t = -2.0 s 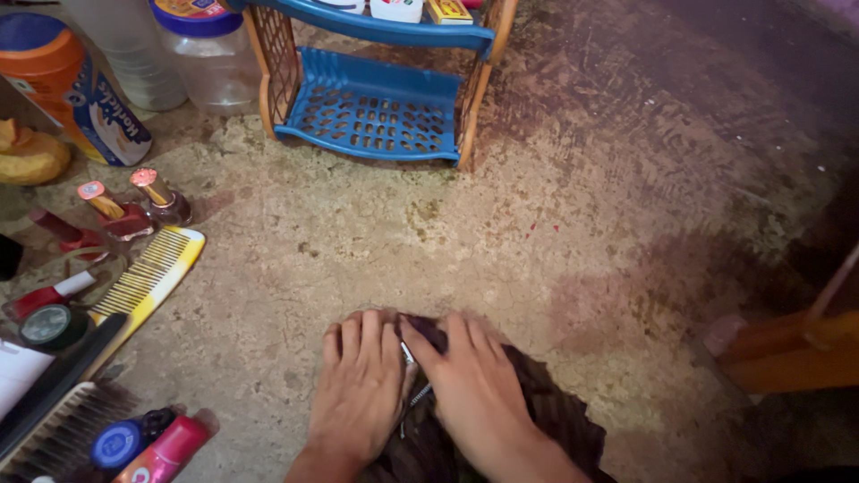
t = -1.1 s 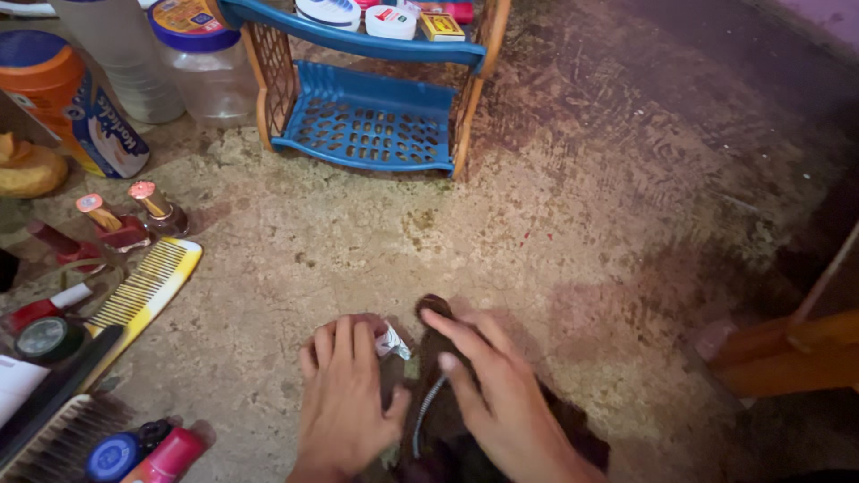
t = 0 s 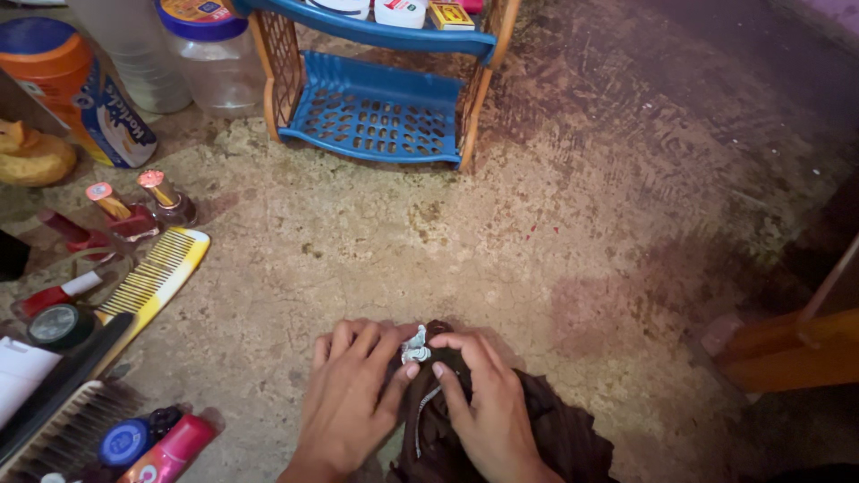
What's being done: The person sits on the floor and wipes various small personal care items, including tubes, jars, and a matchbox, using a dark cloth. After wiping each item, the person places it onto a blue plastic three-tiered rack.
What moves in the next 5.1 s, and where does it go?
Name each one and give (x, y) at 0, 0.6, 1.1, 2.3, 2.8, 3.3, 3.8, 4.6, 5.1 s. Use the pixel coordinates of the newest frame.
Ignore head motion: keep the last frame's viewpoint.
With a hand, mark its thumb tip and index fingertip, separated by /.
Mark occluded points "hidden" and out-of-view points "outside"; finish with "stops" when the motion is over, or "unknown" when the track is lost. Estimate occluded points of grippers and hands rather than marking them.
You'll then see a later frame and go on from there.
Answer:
dark brown cloth: (534, 427) (536, 431) (536, 433) (524, 431) (520, 428) (518, 421) (538, 428) (534, 428) (504, 418)
white hair claw clip: (416, 346) (398, 345) (389, 337) hidden (387, 346) (377, 350) (387, 341) (352, 320) (370, 327)
left hand: (412, 369)/(412, 329) (401, 370)/(393, 326) (383, 360)/(380, 322) (384, 372)/(393, 331) (375, 363)/(378, 326) (375, 367)/(371, 340) (384, 357)/(379, 330) (363, 328)/(347, 319) (345, 356)/(363, 318)
right hand: (439, 368)/(440, 343) (438, 380)/(414, 342) (442, 370)/(443, 319) (396, 374)/(401, 353) (414, 358)/(418, 343) (397, 348)/(386, 323) (426, 377)/(414, 356) (424, 354)/(427, 335) (374, 362)/(369, 341)

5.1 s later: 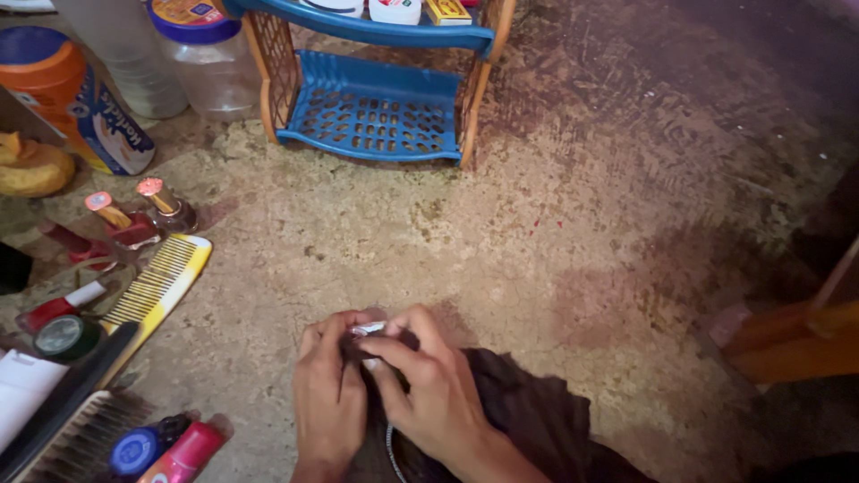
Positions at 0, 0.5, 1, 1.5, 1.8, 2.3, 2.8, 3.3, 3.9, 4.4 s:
dark brown cloth: (503, 416) (513, 422) (542, 431) (524, 426) (510, 420) (529, 411) (497, 423) (494, 424) (429, 444) (454, 428)
white hair claw clip: (368, 329) (371, 333) (377, 330) (373, 348) (372, 330) (371, 341) (360, 342) (364, 331) (361, 339) (400, 305)
left hand: (344, 358)/(361, 320) (358, 348)/(364, 321) (370, 379)/(383, 346) (385, 385)/(357, 315) (380, 372)/(362, 322) (371, 362)/(367, 324) (365, 358)/(359, 331) (349, 372)/(357, 329) (350, 352)/(350, 318) (378, 358)/(351, 308)
right hand: (371, 364)/(366, 343) (405, 376)/(394, 354) (452, 379)/(439, 358) (406, 345)/(397, 324) (399, 367)/(379, 348) (419, 322)/(423, 304) (393, 381)/(394, 368) (392, 392)/(374, 376) (371, 329)/(378, 314) (414, 321)/(400, 317)

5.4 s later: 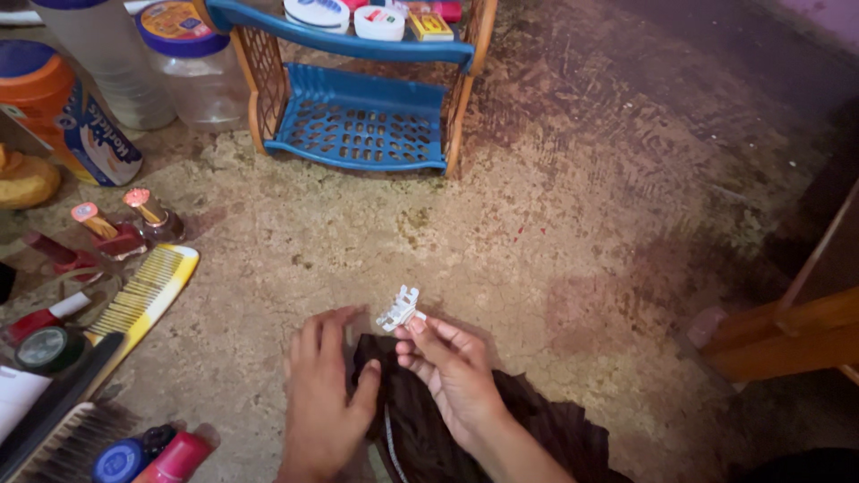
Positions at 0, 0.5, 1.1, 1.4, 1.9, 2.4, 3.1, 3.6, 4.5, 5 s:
dark brown cloth: (450, 432) (450, 432) hidden hidden hidden hidden hidden (378, 463) (449, 408) (434, 416)
white hair claw clip: (400, 310) (403, 248) (385, 135) (283, 125) outside outside (382, 18) stops
small pink tube: (176, 460) hidden hidden hidden hidden hidden hidden hidden (339, 379) (373, 353)
small black hair clip: (158, 437) hidden hidden hidden hidden hidden hidden hidden (265, 380) (295, 378)
left hand: (375, 367)/(350, 310) (347, 340)/(324, 242) (345, 313)/(338, 259) (358, 310)/(336, 255) (329, 225)/(324, 206) (280, 87)/outside (276, 249)/(262, 159) (177, 463)/(144, 402) (298, 348)/(296, 332) (323, 350)/(317, 333)
right hand: (423, 325)/(409, 323) (427, 247)/(416, 233) (399, 122)/(395, 129) (320, 108)/(308, 112) outside outside (247, 204)/(233, 153) (303, 423)/(282, 379) (428, 328)/(410, 300) (428, 329)/(410, 301)

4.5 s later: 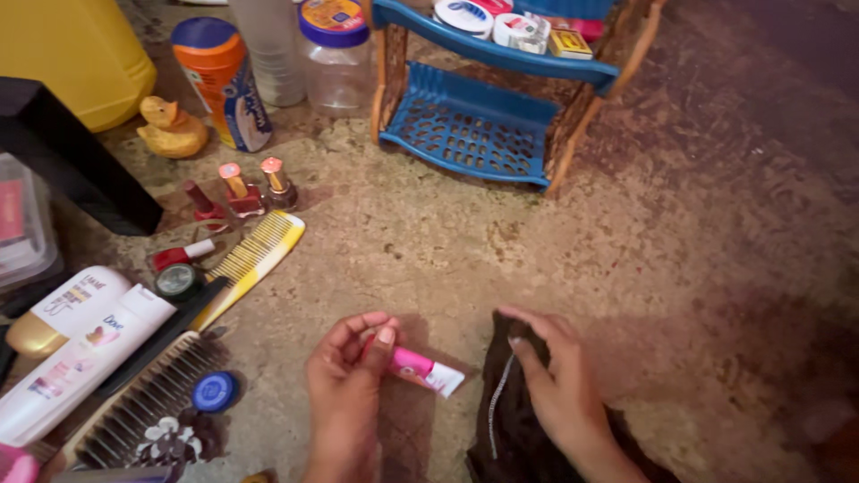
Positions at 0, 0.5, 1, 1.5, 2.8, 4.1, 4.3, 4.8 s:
dark brown cloth: (521, 427) (501, 431) (582, 422) (603, 434) stops
small pink tube: (419, 369) (454, 353) (461, 334) (475, 332) stops
small black hair clip: (353, 352) (380, 356) (407, 361) (435, 366) (412, 354) (442, 379) (445, 378) (448, 375)
left hand: (388, 330)/(387, 314) (410, 337)/(405, 320) (464, 347)/(459, 314) (472, 374)/(435, 307) (416, 368)/(402, 351) (427, 390)/(408, 326) (430, 389)/(419, 338) (436, 387)/(434, 364)
right hand: (513, 342)/(500, 310) (510, 343)/(497, 311) (495, 352)/(482, 306) (524, 352)/(531, 299) (481, 385)/(483, 339) (441, 396)/(441, 365) (445, 393)/(446, 368) (456, 395)/(452, 356)

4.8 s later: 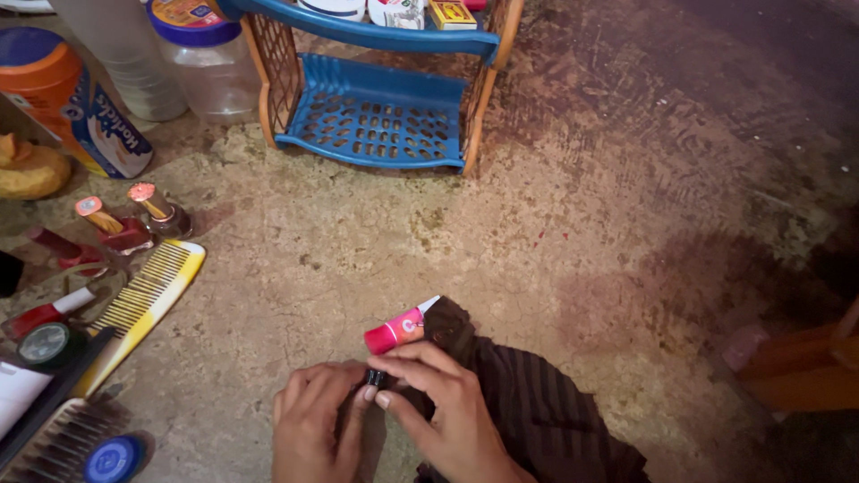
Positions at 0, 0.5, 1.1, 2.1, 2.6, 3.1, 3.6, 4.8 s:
small black hair clip: (376, 378) (382, 374) (375, 375) (388, 354) (387, 357) (392, 356) (402, 342) (405, 353)
left hand: (368, 392)/(363, 369) (371, 396)/(366, 363) (370, 399)/(359, 362) (375, 420)/(366, 347) (375, 419)/(367, 342) (379, 420)/(378, 342) (396, 445)/(409, 344) (399, 437)/(402, 351)
right hand: (383, 398)/(372, 359) (385, 392)/(387, 358) (387, 391)/(386, 355) (399, 376)/(395, 346) (397, 374)/(392, 345) (401, 370)/(403, 336) (421, 356)/(435, 327) (420, 363)/(412, 335)

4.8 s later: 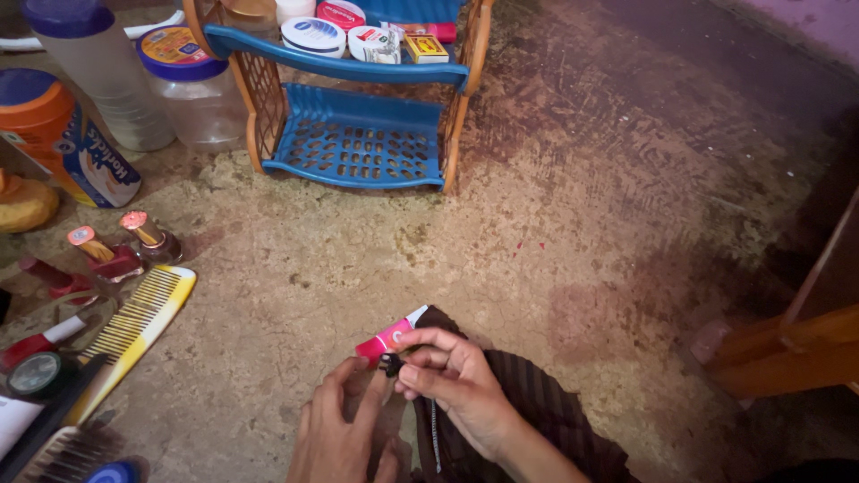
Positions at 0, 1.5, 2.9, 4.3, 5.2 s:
dark brown cloth: (528, 407) hidden (550, 417) (506, 424) (479, 446)
small pink tube: (389, 337) hidden (399, 351) (368, 382) hidden
small black hair clip: (391, 364) (440, 44) hidden hidden hidden
left hand: (389, 447)/(388, 362) (355, 59)/outside (401, 379)/(383, 324) (344, 354)/(347, 372) (336, 345)/(338, 334)
right hand: (405, 372)/(397, 346) (450, 70)/(442, 47) (432, 394)/(426, 348) (395, 398)/(376, 355) (364, 404)/(352, 357)

